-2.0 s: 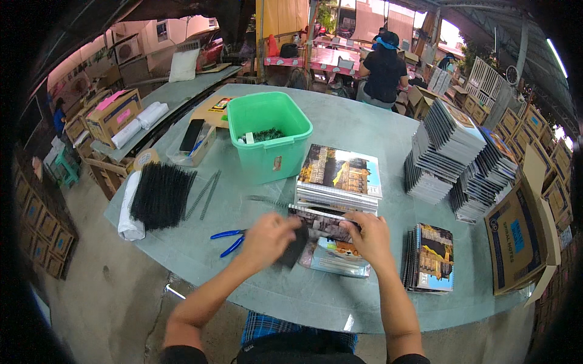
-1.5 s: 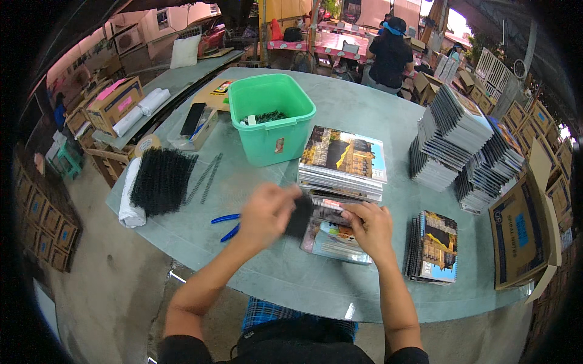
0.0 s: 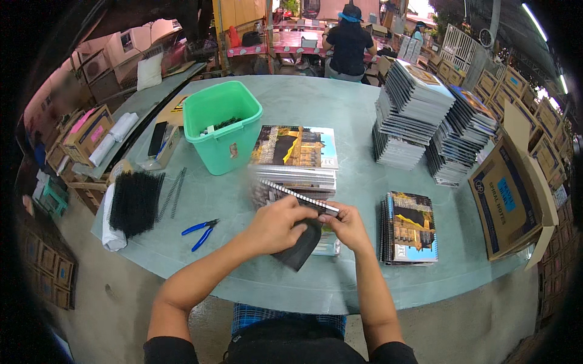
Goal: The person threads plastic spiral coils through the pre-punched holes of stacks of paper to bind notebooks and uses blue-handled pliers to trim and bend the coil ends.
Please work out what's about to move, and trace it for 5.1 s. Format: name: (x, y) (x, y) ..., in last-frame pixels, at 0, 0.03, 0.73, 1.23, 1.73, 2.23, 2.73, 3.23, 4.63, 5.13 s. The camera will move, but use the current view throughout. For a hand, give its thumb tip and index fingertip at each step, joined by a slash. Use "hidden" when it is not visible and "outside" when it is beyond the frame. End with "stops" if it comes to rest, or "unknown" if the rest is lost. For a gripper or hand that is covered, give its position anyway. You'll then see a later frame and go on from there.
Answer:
black rubber pad: (299, 246) (307, 231) (302, 285) stops
blue-handled pliers: (202, 231) (202, 231) (202, 231) (202, 231) (209, 233) (227, 215) (225, 226) (228, 214) (202, 235) (202, 235)
notebook with castle picture cover: (291, 200) (294, 202) (289, 214) (290, 210) (303, 198) (300, 202) (303, 207) (413, 227) stops
black spiral coil: (284, 190) (274, 186) (283, 205) (291, 201) (299, 185) (293, 188) (299, 198) (389, 229) stops
left hand: (304, 213)/(311, 198) (304, 210)/(311, 195) (307, 211)/(307, 197) (336, 217)/(339, 205) (210, 250)/(210, 226) (231, 218)/(236, 219) (234, 213)/(241, 225) (239, 217)/(232, 217) (253, 251)/(254, 246) (246, 247)/(251, 247)
right hand: (322, 220)/(316, 203) (323, 220)/(316, 203) (325, 215)/(321, 208) (332, 217)/(330, 221) (277, 198)/(274, 180) (244, 193)/(234, 183) (243, 198)/(241, 188) (220, 147)/(230, 123) (268, 184)/(263, 161) (271, 192)/(257, 174)

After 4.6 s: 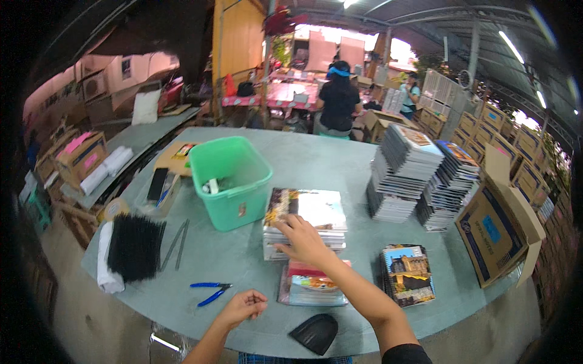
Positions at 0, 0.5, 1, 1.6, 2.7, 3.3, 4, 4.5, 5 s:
batch of unbound punched notebooks: (306, 209) (304, 215) (288, 204) (226, 311) (221, 312) (221, 310) (323, 247) (326, 259) (324, 258)
left hand: (266, 306)/(266, 302) (256, 303)/(261, 302) (273, 290)/(274, 282) (212, 326)/(198, 305) (215, 326)/(197, 306) (214, 322)/(202, 309) (297, 264)/(285, 241) (295, 268)/(285, 252) (173, 260)/(166, 258)
right hand: (281, 245)/(276, 224) (282, 252)/(269, 236) (304, 222)/(301, 199) (265, 318)/(264, 303) (246, 314)/(249, 299) (244, 312)/(248, 294) (340, 261)/(355, 240) (338, 267)/(346, 256) (340, 264)/(350, 249)

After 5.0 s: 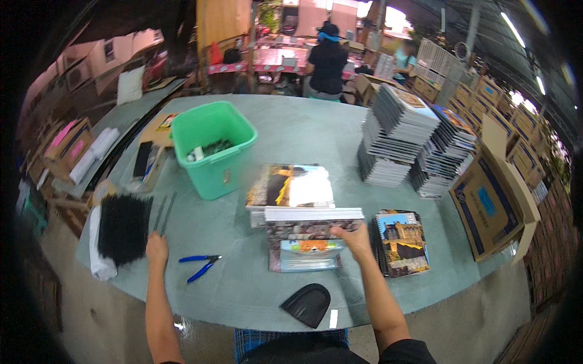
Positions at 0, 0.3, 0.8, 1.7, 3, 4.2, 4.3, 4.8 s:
black rubber pad: (307, 304) (307, 304) (307, 304) (307, 304) (307, 304) (270, 248) (259, 233) (270, 228)
notebook with castle picture cover: hidden hidden (318, 239) (316, 238) (316, 235) (303, 236) (302, 235) (307, 238)
black spiral coil: (159, 216) (147, 206) hidden hidden (252, 230) hidden hidden hidden
left hand: (162, 235)/(156, 234) (151, 212)/(149, 216) (191, 218)/(195, 211) (260, 238)/(254, 231) (253, 235)/(253, 230) (259, 242)/(263, 228) (256, 238)/(260, 224) (267, 236)/(270, 221)
right hand: (330, 230)/(341, 213) (287, 227)/(286, 201) (288, 240)/(277, 231) (274, 237)/(271, 231) (270, 232)/(273, 222) (314, 234)/(317, 230) (314, 236)/(315, 232) (312, 238)/(311, 231)

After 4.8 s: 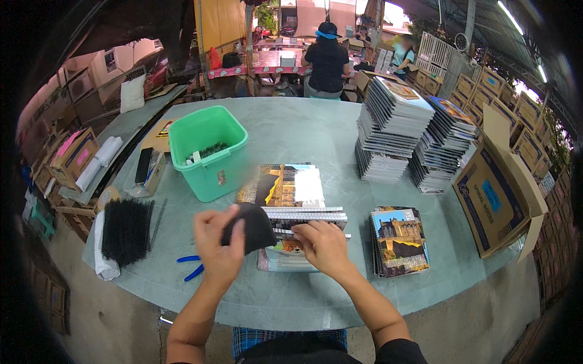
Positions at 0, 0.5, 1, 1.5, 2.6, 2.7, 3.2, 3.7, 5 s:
black rubber pad: (251, 227) (278, 237) (301, 228) (304, 265) (314, 299) stops
blue-handled pliers: (195, 265) (195, 265) (195, 265) (195, 265) (195, 265) (195, 265) (195, 265) (195, 265) (238, 244)
notebook with castle picture cover: (293, 238) (306, 239) (313, 236) (293, 232) (296, 237) (293, 233) (289, 236) (297, 234) (302, 233)
black spiral coil: hidden (217, 220) (244, 221) (270, 221) (296, 229) (295, 225) (290, 228) (297, 224) (303, 227)
left hand: (251, 235)/(251, 220) (275, 237)/(279, 224) (279, 222)/(284, 201) (300, 244)/(306, 231) (332, 257)/(333, 242) (340, 245)/(339, 232) (336, 248)/(337, 238) (195, 276)/(184, 261) (246, 252)/(237, 249)
right hand: (299, 237)/(297, 231) (332, 235)/(332, 227) (330, 234)/(329, 226) (328, 235)/(327, 229) (329, 238)/(327, 230) (332, 238)/(329, 232) (333, 242)/(330, 236) (342, 233)/(339, 225) (257, 233)/(250, 223)

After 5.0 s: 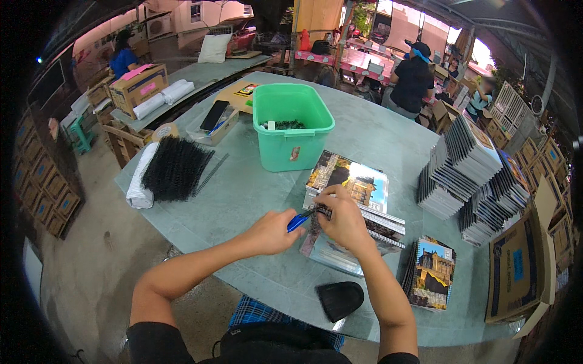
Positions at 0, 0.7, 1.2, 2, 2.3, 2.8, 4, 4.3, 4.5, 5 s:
blue-handled pliers: (299, 220) (287, 278) (281, 274) stops
notebook with castle picture cover: (361, 232) (357, 230) (360, 228) (459, 250) (432, 281) (441, 277) stops
black spiral coil: (361, 227) (358, 225) (361, 219) (442, 234) (428, 274) stops
small bunch of black spiral coils: hidden hidden hidden hidden hidden (208, 166) (221, 170) (226, 176) (213, 171) (219, 182)
left hand: (303, 231)/(293, 225) (291, 283)/(289, 264) (262, 261)/(265, 257) (273, 165)/(276, 154) (257, 186)/(261, 177) (215, 194)/(211, 183) (208, 176)/(205, 177) (225, 193)/(221, 189) (230, 182)/(226, 179) (243, 146)/(243, 133)
right hand: (321, 216)/(318, 204) (341, 227)/(349, 216) (345, 222)/(355, 214) (468, 287)/(470, 274) (436, 286)/(451, 274) (413, 243)/(428, 225) (337, 235)/(330, 222) (309, 224)/(324, 219) (312, 218)/(329, 222) (312, 208)/(327, 206)

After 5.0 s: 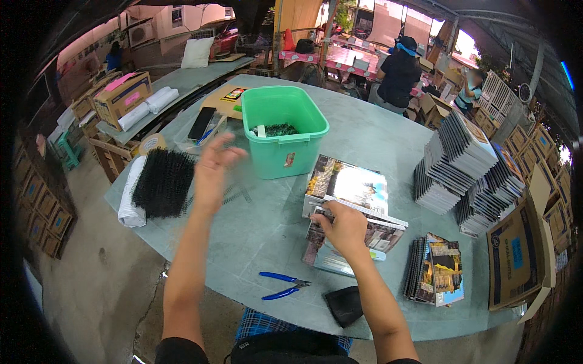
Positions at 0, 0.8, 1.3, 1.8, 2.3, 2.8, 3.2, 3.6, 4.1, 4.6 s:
black rubber pad: (344, 305) (344, 305) (344, 305) (344, 305) (344, 305) (342, 312) (312, 251) (304, 215) (326, 221) (342, 263)
notebook with castle picture cover: (363, 231) (363, 232) (365, 233) (360, 233) (360, 234) (354, 236) (348, 231) (350, 233) (354, 236) (354, 238)
black spiral coil: hidden (251, 228) (259, 225) (268, 221) (276, 217) (266, 215) (265, 203) (275, 207) (288, 213) (301, 219)
left hand: (236, 159)/(234, 144) (304, 218)/(300, 212) (307, 220)/(302, 210) (296, 217)/(294, 207) (316, 278)/(314, 271) (359, 299)/(367, 284) (311, 241)/(315, 228) (302, 217)/(304, 202) (321, 224)/(328, 211) (333, 247)/(342, 236)
right hand: (313, 217)/(327, 214) (319, 222)/(320, 213) (324, 222)/(319, 208) (318, 218)/(321, 208) (318, 218)/(319, 207) (319, 223)/(320, 212) (363, 235)/(366, 231) (365, 236)/(366, 230) (364, 238)/(363, 232) (372, 241)/(374, 233)

